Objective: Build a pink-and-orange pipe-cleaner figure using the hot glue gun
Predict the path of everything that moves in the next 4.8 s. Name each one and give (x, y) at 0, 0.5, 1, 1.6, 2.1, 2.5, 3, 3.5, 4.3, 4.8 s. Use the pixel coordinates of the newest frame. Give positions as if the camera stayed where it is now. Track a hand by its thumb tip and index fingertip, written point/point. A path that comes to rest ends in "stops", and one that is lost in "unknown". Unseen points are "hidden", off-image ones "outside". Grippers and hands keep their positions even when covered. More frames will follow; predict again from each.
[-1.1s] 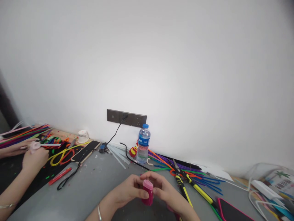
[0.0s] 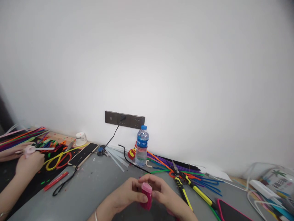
magenta pipe-cleaner body with pink coiled top: (147, 195) (147, 195) (147, 195) (147, 194) (147, 193) (147, 190) (142, 181) (142, 180) (146, 171) (137, 160)
left hand: (149, 201)/(150, 198) (149, 201)/(150, 198) (149, 201)/(150, 198) (149, 199)/(150, 195) (148, 195)/(151, 196) (147, 191)/(151, 194) (141, 171)/(146, 184) (141, 171)/(146, 183) (146, 176)/(145, 171) (136, 162)/(135, 161)
right hand: (152, 194)/(141, 183) (151, 194)/(141, 183) (149, 193)/(141, 182) (148, 192)/(141, 182) (148, 190)/(141, 183) (149, 186)/(142, 181) (150, 182)/(143, 177) (146, 183)/(144, 178) (150, 174)/(148, 166) (156, 165)/(155, 159)

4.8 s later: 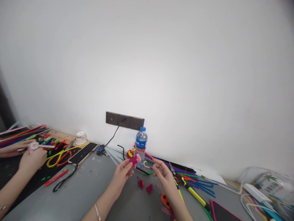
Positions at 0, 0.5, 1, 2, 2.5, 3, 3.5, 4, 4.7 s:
magenta pipe-cleaner body with pink coiled top: (135, 160) (138, 166) (143, 170) (147, 173) (151, 166) (148, 165) (149, 167) (149, 167) (143, 170)
left hand: (134, 162)/(134, 162) (138, 168)/(135, 169) (142, 176)/(140, 172) (135, 165)/(139, 165) (121, 155)/(116, 167) (121, 154)/(117, 167) (119, 155)/(115, 151) (141, 179)/(144, 188) (143, 179)/(141, 173)
right hand: (154, 166)/(152, 160) (148, 171)/(147, 164) (146, 175)/(144, 168) (146, 177)/(144, 173) (151, 170)/(148, 163) (150, 169)/(147, 167) (150, 168)/(148, 168) (149, 171)/(147, 167) (143, 176)/(142, 172)

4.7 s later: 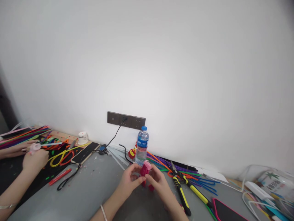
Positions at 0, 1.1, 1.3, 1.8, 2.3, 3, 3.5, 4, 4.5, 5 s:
magenta pipe-cleaner body with pink coiled top: (146, 169) (146, 173) (146, 174) (145, 173) (146, 175) (146, 176) (145, 174) (145, 174) (146, 174) (146, 176)
left hand: (145, 177)/(143, 172) (146, 179)/(144, 177) (146, 178)/(146, 176) (144, 175)/(143, 177) (145, 178)/(142, 178) (144, 179)/(141, 180) (145, 179)/(139, 178) (144, 179)/(141, 177) (144, 180)/(140, 178) (145, 182)/(140, 181)
right hand: (146, 175)/(144, 170) (150, 172)/(147, 169) (149, 172)/(146, 171) (147, 176)/(146, 174) (148, 177)/(147, 175) (150, 180)/(148, 177) (147, 176)/(145, 173) (146, 175)/(144, 173) (147, 177)/(145, 174) (148, 178)/(148, 177)

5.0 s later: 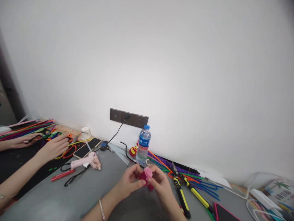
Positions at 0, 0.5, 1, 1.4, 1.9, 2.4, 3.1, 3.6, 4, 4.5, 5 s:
left hand: (145, 181)/(140, 179) (146, 182)/(143, 179) (143, 172)/(143, 171) stops
right hand: (148, 178)/(148, 177) (149, 178)/(149, 174) (150, 175)/(149, 171) (148, 175)/(148, 171) (147, 176)/(148, 172) (147, 176)/(148, 173) (146, 177)/(146, 173) stops

